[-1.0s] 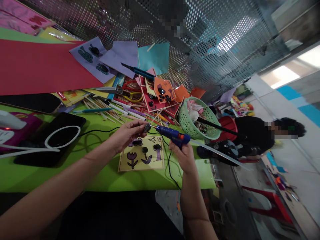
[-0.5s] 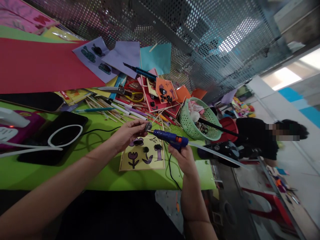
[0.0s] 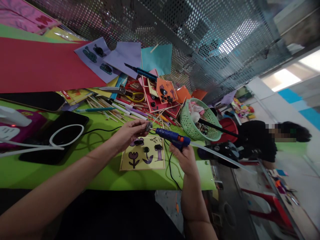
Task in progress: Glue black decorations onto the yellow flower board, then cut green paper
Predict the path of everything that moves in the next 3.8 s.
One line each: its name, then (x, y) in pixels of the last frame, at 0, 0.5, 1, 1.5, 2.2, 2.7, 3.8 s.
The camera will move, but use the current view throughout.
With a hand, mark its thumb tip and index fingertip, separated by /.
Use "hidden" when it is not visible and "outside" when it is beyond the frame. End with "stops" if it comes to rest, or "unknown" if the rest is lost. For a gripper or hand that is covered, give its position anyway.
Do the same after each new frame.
blue hot glue gun: (174, 137) (173, 139) (174, 138) (184, 137) (195, 151) (193, 152) (190, 151)
small dark stone decoration: (149, 126) (149, 126) (148, 126) (150, 127) (146, 144) (139, 155) (138, 155)
left hand: (149, 126)/(149, 124) (149, 126)/(149, 124) (149, 126)/(149, 124) (149, 127)/(149, 124) (144, 145)/(146, 141) (137, 157)/(136, 157) (135, 158)/(136, 159)
right hand: (169, 147)/(170, 151) (169, 147)/(170, 151) (169, 146)/(171, 151) (177, 144)/(174, 147) (189, 154)/(188, 155) (188, 155)/(185, 155) (186, 155)/(183, 157)

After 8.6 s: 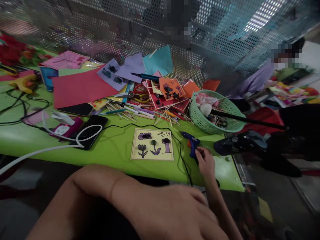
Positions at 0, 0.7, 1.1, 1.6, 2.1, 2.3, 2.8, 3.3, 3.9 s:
left hand: outside/(196, 235) (137, 132)/(135, 137) (138, 130)/(135, 136) (132, 129)/(132, 132) stops

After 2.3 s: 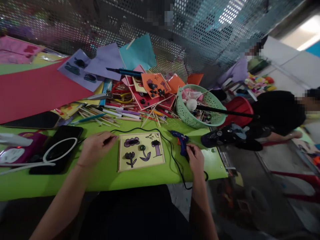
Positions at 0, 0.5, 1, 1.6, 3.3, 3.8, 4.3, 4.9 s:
long black-handled tool with white head: (219, 111) (219, 111) (219, 111) (219, 111) (219, 111) (219, 111) (220, 110) (212, 93)
right hand: (187, 147)/(186, 146) (188, 145)/(186, 145) (188, 146)/(187, 145) (187, 145)/(186, 145) (191, 146)/(188, 144) (209, 131)/(206, 127) (197, 106)/(201, 103) (199, 94)/(200, 89)

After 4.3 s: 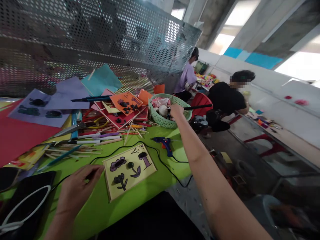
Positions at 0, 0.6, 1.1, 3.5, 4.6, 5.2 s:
long black-handled tool with white head: (186, 109) (176, 98) (176, 101) stops
left hand: (102, 170)/(102, 169) (97, 168)/(98, 170) (96, 168)/(95, 168) (98, 163)/(102, 158) (117, 141)/(113, 139) (120, 140)/(120, 139)
right hand: (168, 111)/(171, 108) (166, 101)/(166, 97) unknown

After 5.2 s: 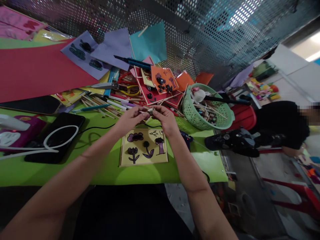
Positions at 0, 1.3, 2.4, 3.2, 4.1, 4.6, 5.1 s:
right hand: (152, 111)/(151, 108) (154, 112)/(155, 110) (149, 116)/(149, 115) stops

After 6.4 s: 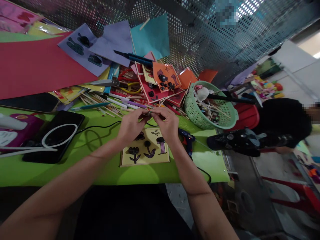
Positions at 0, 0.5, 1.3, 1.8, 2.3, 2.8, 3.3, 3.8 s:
small grey-green stone decoration: (150, 113) (150, 113) (150, 114) (150, 112) (150, 112) (148, 111) (145, 108) (148, 111)
left hand: (148, 118)/(149, 115) (147, 118)/(148, 115) (150, 118)/(148, 115) (149, 117)/(147, 114) (149, 117)/(149, 114) (149, 114)/(146, 112) (145, 111)/(143, 109) (148, 115)/(146, 112)
right hand: (153, 114)/(150, 113) (153, 115)/(152, 117) (153, 115)/(155, 116) (154, 111)/(154, 114) (153, 113)/(155, 116) (155, 112)/(157, 114) (161, 109)/(161, 111) (153, 111)/(156, 112)

